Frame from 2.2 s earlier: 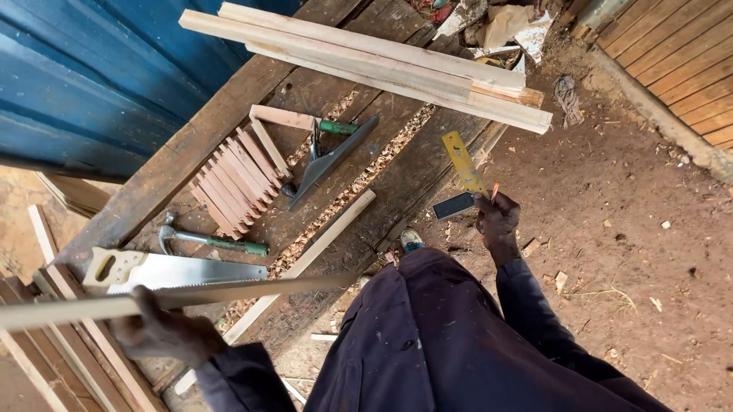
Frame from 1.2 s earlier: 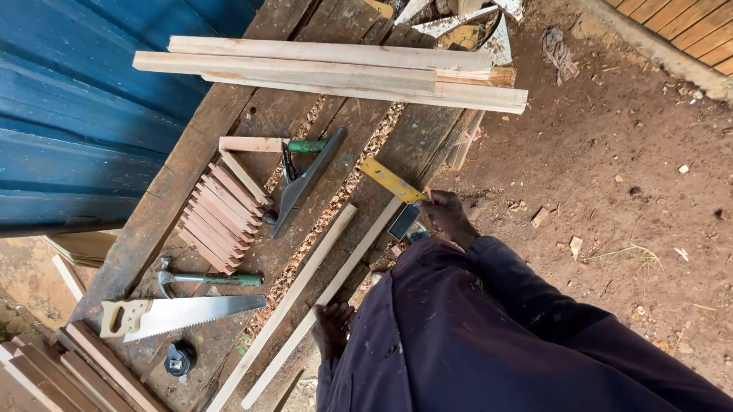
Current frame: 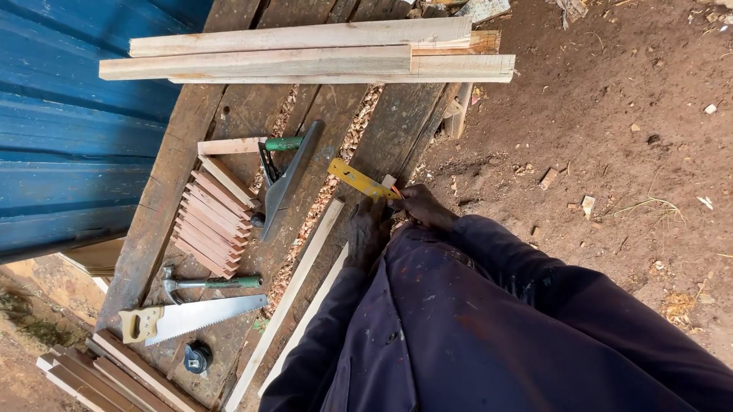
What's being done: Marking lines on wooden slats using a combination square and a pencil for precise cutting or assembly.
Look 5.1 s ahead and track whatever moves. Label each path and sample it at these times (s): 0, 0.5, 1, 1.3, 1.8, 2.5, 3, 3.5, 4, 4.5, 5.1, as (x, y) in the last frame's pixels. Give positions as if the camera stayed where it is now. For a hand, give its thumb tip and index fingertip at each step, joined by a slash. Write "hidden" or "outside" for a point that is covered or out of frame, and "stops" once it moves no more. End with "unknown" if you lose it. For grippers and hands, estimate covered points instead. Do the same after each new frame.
yellow try square with black handle: (366, 184) (365, 185) (367, 184) (366, 184) (366, 185) (414, 141) (369, 175) (357, 188) stops
orange pencil: (397, 192) (397, 193) (413, 177) (398, 182) (412, 172) (448, 155) (402, 178) (392, 189) (398, 189) (397, 188) (420, 170)
left hand: (394, 223)/(385, 198) (392, 223)/(384, 199) (391, 219)/(384, 198) (389, 220)/(384, 198) (391, 220)/(383, 198) (367, 233)/(360, 226) (369, 235)/(356, 231) (393, 220)/(372, 199) stops
right hand: (393, 201)/(392, 199) (391, 202)/(391, 202) (419, 155)/(405, 175) (393, 180)/(385, 174) (405, 177)/(411, 186) (433, 169)/(433, 166) (393, 192)/(400, 198) (386, 202)/(384, 198) (388, 200)/(385, 196) (388, 200)/(386, 194) (413, 169)/(406, 180)

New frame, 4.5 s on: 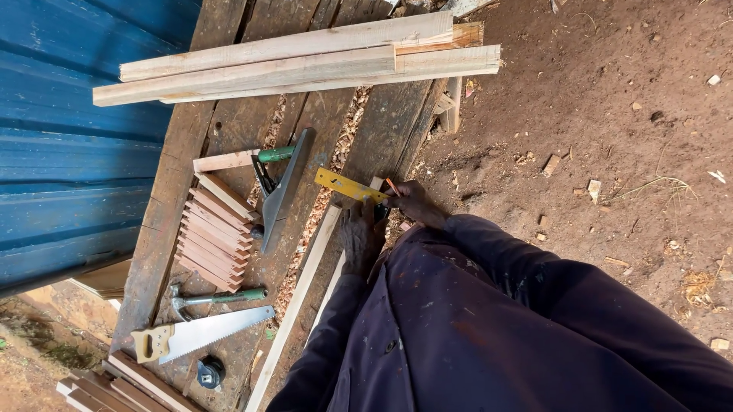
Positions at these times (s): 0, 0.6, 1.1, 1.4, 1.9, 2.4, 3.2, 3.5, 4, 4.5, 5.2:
orange pencil: (393, 188) (413, 168) (388, 184) (389, 190) (391, 189) (386, 191) (402, 186) (392, 192) (392, 190) (391, 190) (401, 180)
left hand: (389, 222)/(371, 199) (391, 223)/(372, 199) (390, 222)/(371, 196) (389, 222)/(371, 195) (387, 222)/(370, 195) (388, 224)/(364, 200) (366, 245)/(353, 234) (380, 221)/(363, 211) (390, 222)/(372, 201) stops
right hand: (384, 201)/(382, 195) (405, 168)/(400, 180) (381, 180)/(375, 178) (380, 187)/(383, 196) (382, 187)/(389, 195) (380, 203)/(393, 208) (394, 200)/(395, 200) (384, 206)/(382, 203) (381, 200)/(380, 198) (381, 200)/(380, 199) (391, 190)/(392, 190)

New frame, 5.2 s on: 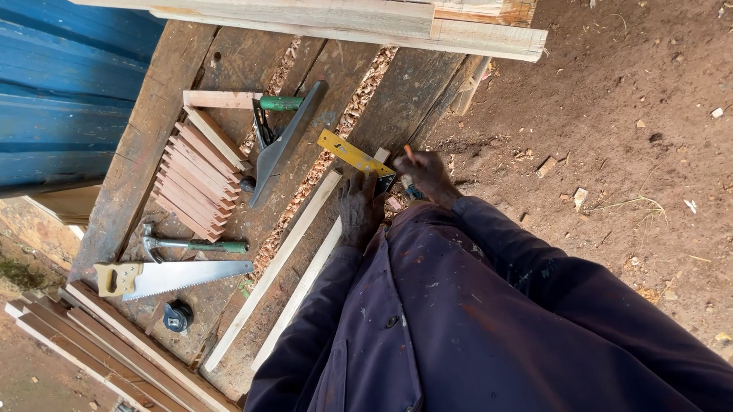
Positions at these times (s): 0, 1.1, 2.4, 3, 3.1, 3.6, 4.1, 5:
yellow try square with black handle: (360, 158) (359, 158) (368, 135) (363, 184) (362, 189) (377, 202) (365, 199) (378, 199)
orange pencil: (410, 156) (395, 155) (407, 142) (397, 199) (398, 207) (408, 225) (398, 223) (410, 221)
pale wooden slat: (320, 259) (315, 261) (301, 283) (231, 349) (231, 349) (231, 349) (242, 334) (181, 315)
pale wooden slat: (274, 270) (274, 270) (274, 270) (255, 295) (254, 296) (241, 304) (263, 305) (177, 301)
left hand: (388, 196)/(376, 172) (390, 196)/(376, 172) (316, 288)/(303, 270) (257, 323)/(243, 322) (249, 312)/(233, 313) (247, 311)/(233, 306) (265, 312)/(260, 304) (183, 304)/(181, 312)
right hand: (398, 164)/(398, 164) (384, 150)/(384, 159) (395, 159)/(398, 156) (388, 210)/(392, 212) (384, 216)/(387, 216) (392, 232)/(394, 225) (381, 228)/(384, 222) (394, 226)/(399, 223)

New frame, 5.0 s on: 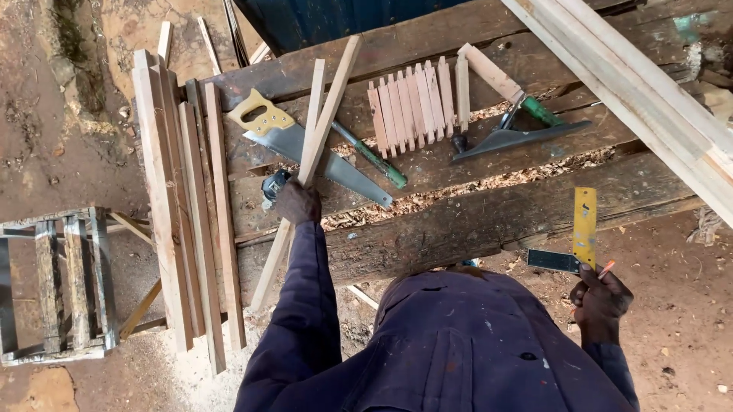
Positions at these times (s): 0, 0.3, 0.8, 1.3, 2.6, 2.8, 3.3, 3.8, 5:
yellow try square with black handle: (584, 235) (599, 237) (615, 215) (613, 200) (577, 188) (571, 188) stops
orange pencil: (605, 271) (618, 275) (638, 251) (635, 234) (599, 218) (593, 218) (590, 219) (639, 220) (631, 206)
pale wooden slat: (306, 175) (374, 190) (435, 233) (443, 237) (483, 236) (481, 236) (478, 237) (473, 235) (469, 235)
left hand: (315, 182)/(304, 187) (381, 209)/(361, 203) (445, 242)/(435, 226) (431, 249)/(436, 232) (568, 236)/(575, 211) stops
right hand: (583, 265)/(582, 266) (596, 269)/(597, 280) (613, 249)/(615, 245) (616, 231)/(613, 228) (578, 214)/(578, 215) (572, 216)/(572, 215) (570, 216)/(569, 215) (664, 207)/(625, 220) (623, 203)/(616, 216)

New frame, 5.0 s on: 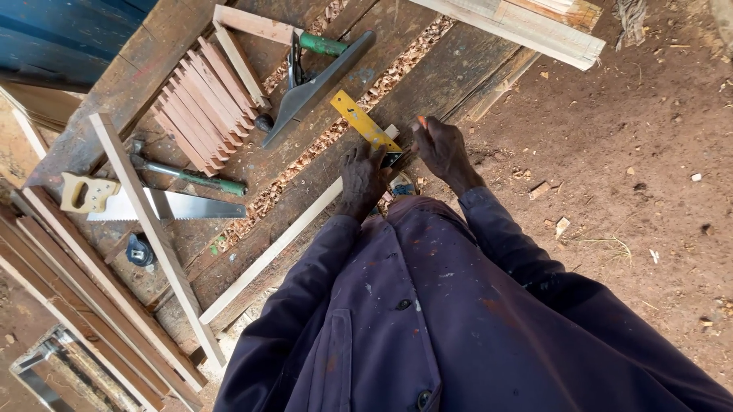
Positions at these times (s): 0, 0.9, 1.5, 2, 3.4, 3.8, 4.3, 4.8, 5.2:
yellow try square with black handle: (369, 127) (379, 142) (377, 137) (377, 138) (379, 138) (378, 138) (425, 125) (374, 142) (371, 137)
orange pencil: (423, 124) (416, 153) (416, 155) (415, 156) (430, 142) (413, 158) (461, 145) (409, 156) (407, 152)
pale wooden slat: (300, 224) (311, 235) (318, 230) (318, 230) (311, 232) (313, 231) stops
left hand: (393, 173)/(386, 146) (378, 180)/(367, 179) (404, 184)/(396, 158) (402, 184)/(394, 159) (397, 186)/(390, 160) (399, 185)/(393, 158) (367, 199)/(361, 187) (391, 182)/(370, 171) (397, 181)/(386, 155)
right hand: (411, 126)/(418, 139) (404, 163)/(407, 168) (401, 163)/(400, 160) (401, 161)/(400, 158) (418, 139)/(414, 146) (405, 162)/(406, 166) (444, 152)/(444, 152) (397, 166)/(398, 170) (392, 161)/(390, 161)

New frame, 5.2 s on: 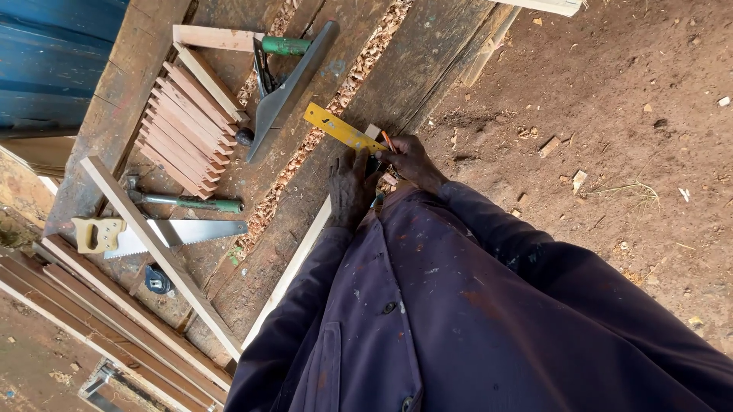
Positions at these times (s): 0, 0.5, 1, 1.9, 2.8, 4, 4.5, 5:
yellow try square with black handle: (348, 133) (348, 133) (349, 134) (345, 134) (353, 132) (390, 88) (382, 104) (388, 112)
orange pencil: (388, 142) (390, 143) (421, 127) (387, 134) (394, 136) (437, 100) (427, 115) (431, 124)
pale wooden slat: (309, 237) (310, 237) (307, 240) (300, 243) (286, 272) (274, 272) (303, 245) (302, 245)
left hand: (383, 174)/(367, 148) (383, 174)/(368, 148) (381, 175)/(366, 148) (379, 175)/(363, 149) (352, 201)/(332, 180) (251, 278)/(271, 285) (280, 260)/(303, 258) (314, 227)/(310, 233)
right hand: (374, 153)/(372, 154) (376, 155)/(375, 154) (419, 108)/(405, 122) (373, 134)/(369, 130) (383, 150)/(384, 145) (418, 114)/(416, 109) (410, 126)/(408, 125) (416, 135)/(415, 133)

